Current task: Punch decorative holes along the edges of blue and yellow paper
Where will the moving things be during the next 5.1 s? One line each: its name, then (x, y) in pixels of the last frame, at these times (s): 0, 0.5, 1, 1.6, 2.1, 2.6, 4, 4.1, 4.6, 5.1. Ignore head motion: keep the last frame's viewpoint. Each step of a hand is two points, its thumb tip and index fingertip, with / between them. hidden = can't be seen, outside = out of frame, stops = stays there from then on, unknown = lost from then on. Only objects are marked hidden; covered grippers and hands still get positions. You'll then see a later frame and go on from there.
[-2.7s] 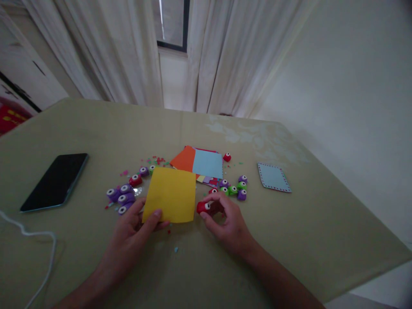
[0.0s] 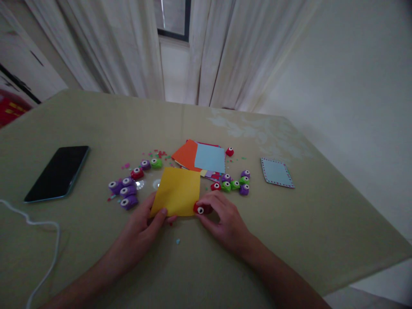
red craft punch: (200, 209) (197, 211) stops
left hand: (171, 205)/(172, 196) (170, 210)/(171, 189) (170, 210)/(171, 191) (173, 211)/(172, 189) (173, 211)/(172, 190) (173, 210)/(172, 192) (175, 219)/(173, 192) (175, 219)/(173, 192) (172, 214)/(175, 193) (173, 214)/(175, 194)
right hand: (199, 213)/(196, 208) (197, 216)/(193, 210) (195, 219)/(191, 213) (194, 220)/(191, 213) (194, 220)/(190, 213) (193, 219)/(190, 214) (196, 214)/(190, 211) stops

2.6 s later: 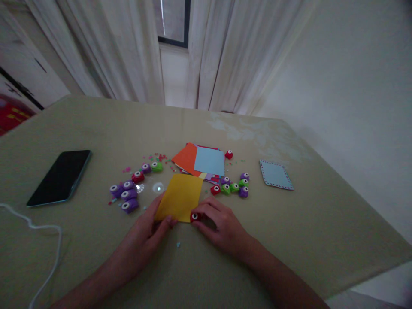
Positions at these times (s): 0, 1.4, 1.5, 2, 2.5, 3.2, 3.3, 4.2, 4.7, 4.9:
left hand: (173, 213)/(173, 194) (175, 222)/(173, 195) (175, 222)/(174, 195) (173, 217)/(175, 196) stops

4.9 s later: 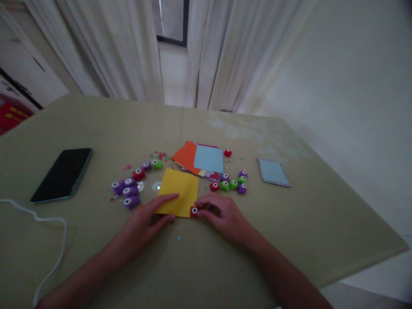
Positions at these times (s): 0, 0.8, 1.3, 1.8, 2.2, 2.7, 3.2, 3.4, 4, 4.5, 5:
right hand: (196, 212)/(194, 208) (193, 209)/(198, 205) (193, 210)/(198, 209) (197, 216)/(198, 209) (198, 215)/(199, 209) (197, 214)/(197, 208) (196, 212)/(200, 206) (196, 211)/(203, 206) (195, 211)/(206, 204) (198, 208)/(203, 203) (196, 208)/(199, 204)

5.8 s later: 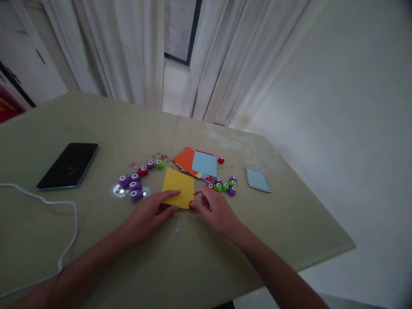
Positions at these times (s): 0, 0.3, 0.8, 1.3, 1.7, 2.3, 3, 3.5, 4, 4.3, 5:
yellow paper square: (178, 188) (177, 186) (183, 196) (183, 209) (184, 202) (183, 201) (184, 200) (184, 200) (183, 198) (184, 198) (179, 190)
red craft punch: (192, 205) (205, 208) (226, 199) stops
green craft punch: (160, 164) (160, 164) (160, 164) (170, 165) (211, 204) (202, 204) (204, 205) (204, 204) (203, 204) (202, 205) (199, 209)
left hand: (176, 204)/(180, 193) (173, 199)/(177, 191) (174, 207)/(179, 205) (173, 211)/(179, 213) (174, 209)/(179, 209) (172, 210)/(177, 210) (173, 209)/(177, 209) (174, 209)/(177, 208) (173, 207)/(177, 206) (174, 207)/(177, 207) (171, 203)/(177, 200)
right hand: (191, 204)/(192, 197) (204, 210)/(201, 206) (186, 181)/(184, 175) (170, 168)/(169, 162) (210, 209)/(212, 199) (201, 211)/(202, 200) (203, 211)/(204, 201) (202, 211)/(204, 201) (202, 210)/(202, 200) (201, 211)/(201, 201) (198, 214)/(197, 205)

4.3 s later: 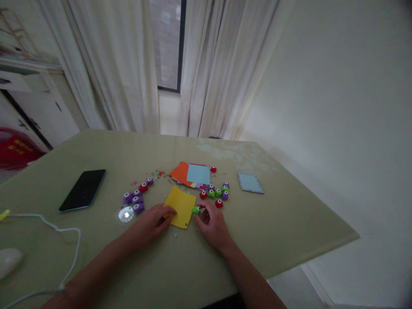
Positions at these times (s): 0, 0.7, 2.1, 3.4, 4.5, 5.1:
yellow paper square: (180, 207) (176, 200) (165, 194) stops
green craft punch: (196, 210) (194, 215) (188, 195) (186, 198) stops
left hand: (172, 216)/(175, 216) (169, 212)/(175, 210) (165, 205)/(163, 198) stops
right hand: (196, 216)/(195, 207) (195, 220)/(192, 212) (188, 205)/(186, 194) (188, 205)/(187, 197) (185, 206)/(188, 201) (187, 206)/(187, 201)

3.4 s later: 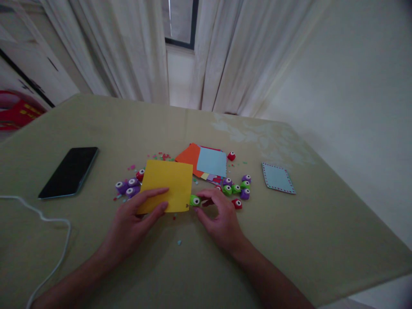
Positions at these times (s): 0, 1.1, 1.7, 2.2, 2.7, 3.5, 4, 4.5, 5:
yellow paper square: (167, 186) (168, 186) (167, 185) (172, 189) (176, 196) (178, 194) stops
green craft punch: (195, 201) (194, 203) (194, 203) (192, 204) (192, 209) stops
left hand: (168, 202)/(166, 190) (167, 202)/(167, 191) (167, 202)/(166, 190) (171, 205)/(171, 192) (172, 214)/(178, 194) (173, 228)/(187, 217) stops
right hand: (197, 206)/(196, 197) (193, 208)/(198, 202) (196, 208)/(196, 202) (190, 211)/(194, 201) (191, 216)/(192, 206) (195, 214)/(194, 205) stops

